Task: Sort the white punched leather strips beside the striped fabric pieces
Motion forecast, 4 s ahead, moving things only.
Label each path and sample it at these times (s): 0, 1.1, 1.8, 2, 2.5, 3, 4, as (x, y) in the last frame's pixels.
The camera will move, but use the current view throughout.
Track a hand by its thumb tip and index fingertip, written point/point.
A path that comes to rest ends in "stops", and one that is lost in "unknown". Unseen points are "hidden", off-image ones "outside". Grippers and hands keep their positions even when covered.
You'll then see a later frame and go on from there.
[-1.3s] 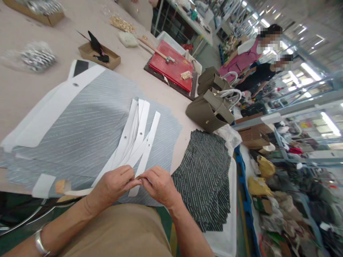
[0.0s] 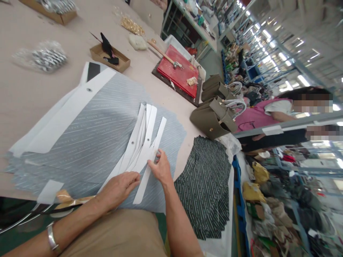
tan double-sided tape strip: (72, 202) (80, 209) (77, 205) (78, 202) (71, 200) (76, 201) (83, 198)
left hand: (139, 181)/(137, 185) (149, 196)/(137, 197) (140, 180)/(138, 186) (141, 179)/(140, 184) (135, 175)/(135, 180) (142, 185)/(141, 191) (143, 178)/(141, 182)
right hand: (151, 159)/(158, 149) (193, 181)/(189, 176) (146, 178)/(141, 180) (157, 154)/(155, 155) (153, 145)/(154, 145) (146, 155)/(158, 143) (153, 149)/(157, 145)

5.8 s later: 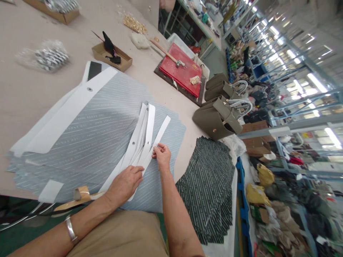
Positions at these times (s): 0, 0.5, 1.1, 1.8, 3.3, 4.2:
tan double-sided tape strip: (81, 197) (84, 195) (83, 202) (88, 213) (60, 204) (79, 195)
striped fabric piece with white punched strip: (160, 155) (160, 154) (170, 168) (209, 188) stops
left hand: (142, 177)/(142, 182) (143, 179)/(141, 184) (143, 183)/(142, 185) (152, 190)/(149, 193) (133, 177)/(133, 181) (138, 172)/(137, 177)
right hand: (154, 146)/(158, 145) (154, 146)/(160, 141) (181, 158)/(184, 146) (169, 191)/(167, 181) (139, 178)/(134, 176) (149, 141)/(149, 143)

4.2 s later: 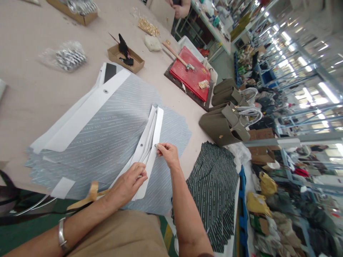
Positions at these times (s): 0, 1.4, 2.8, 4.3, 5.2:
tan double-sided tape strip: (91, 195) (96, 198) (100, 210) (141, 182) (98, 187)
striped fabric piece with white punched strip: (162, 155) (163, 158) (212, 196) stops
left hand: (146, 175)/(145, 180) (149, 182)/(148, 186) (159, 184)/(155, 187) (139, 180)/(137, 184) (144, 191)/(142, 187)
right hand: (158, 144)/(157, 146) (158, 147)/(163, 147) (185, 187)/(185, 178) (154, 183)/(153, 174) (152, 186)/(152, 180)

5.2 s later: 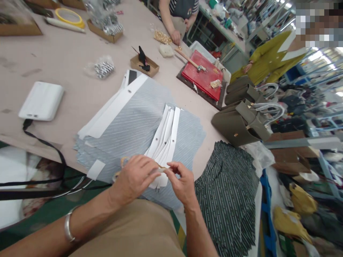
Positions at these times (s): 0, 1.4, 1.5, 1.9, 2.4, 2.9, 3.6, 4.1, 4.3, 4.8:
tan double-sided tape strip: (123, 164) (144, 194) (145, 196) (132, 206) (91, 228) (88, 225) (95, 249) (123, 204) (144, 189) (146, 182)
left hand: (159, 172)/(157, 170) (135, 192)/(132, 191) (132, 196)/(128, 198) (102, 205)/(99, 201) unknown
right hand: (166, 170)/(166, 165) (175, 181)/(175, 178) (177, 183)/(177, 179) (181, 192)/(183, 189) (153, 208)/(157, 202) (132, 235)/(133, 232) (150, 223)/(148, 223) (122, 228)/(126, 193) (132, 207)/(131, 199) (159, 173)/(156, 176)

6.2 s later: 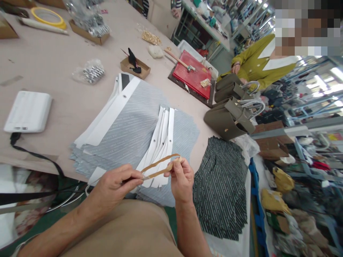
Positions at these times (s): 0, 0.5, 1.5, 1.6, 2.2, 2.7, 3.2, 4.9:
tan double-sided tape strip: (158, 164) (158, 161) (123, 164) (125, 162) (130, 159) (131, 159) (131, 169) hidden
striped fabric piece with white punched strip: (178, 147) (178, 147) (178, 147) (178, 147) (178, 147) (176, 151) (174, 151) (218, 181)
left hand: (143, 180)/(143, 183) (144, 187)/(147, 193) (145, 177)/(146, 178) (145, 175)/(142, 177) (148, 170)/(145, 176) (158, 170)/(155, 176) (159, 171)/(159, 175) unknown
right hand: (176, 160)/(172, 165) (166, 158)/(165, 164) (152, 177)/(148, 178) (153, 175)/(149, 177) (155, 171)/(150, 172) (173, 143)/(172, 145) (170, 140)/(169, 141) (243, 176)/(240, 171)

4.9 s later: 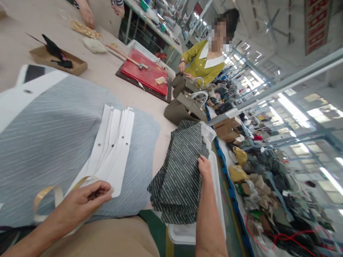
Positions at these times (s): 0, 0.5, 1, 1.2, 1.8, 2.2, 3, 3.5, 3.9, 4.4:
tan double-sided tape strip: hidden (64, 190) (50, 187) (50, 184) (54, 184) (57, 185) (65, 190) (68, 194) stops
right hand: (200, 158)/(199, 154) (122, 188)/(118, 179) (107, 183)/(103, 186) (104, 182)/(99, 185) (128, 142)/(129, 145) (126, 143)/(133, 141) (120, 160)/(126, 142) (117, 162)/(125, 143) (117, 165)/(123, 144) (129, 163)/(131, 145)

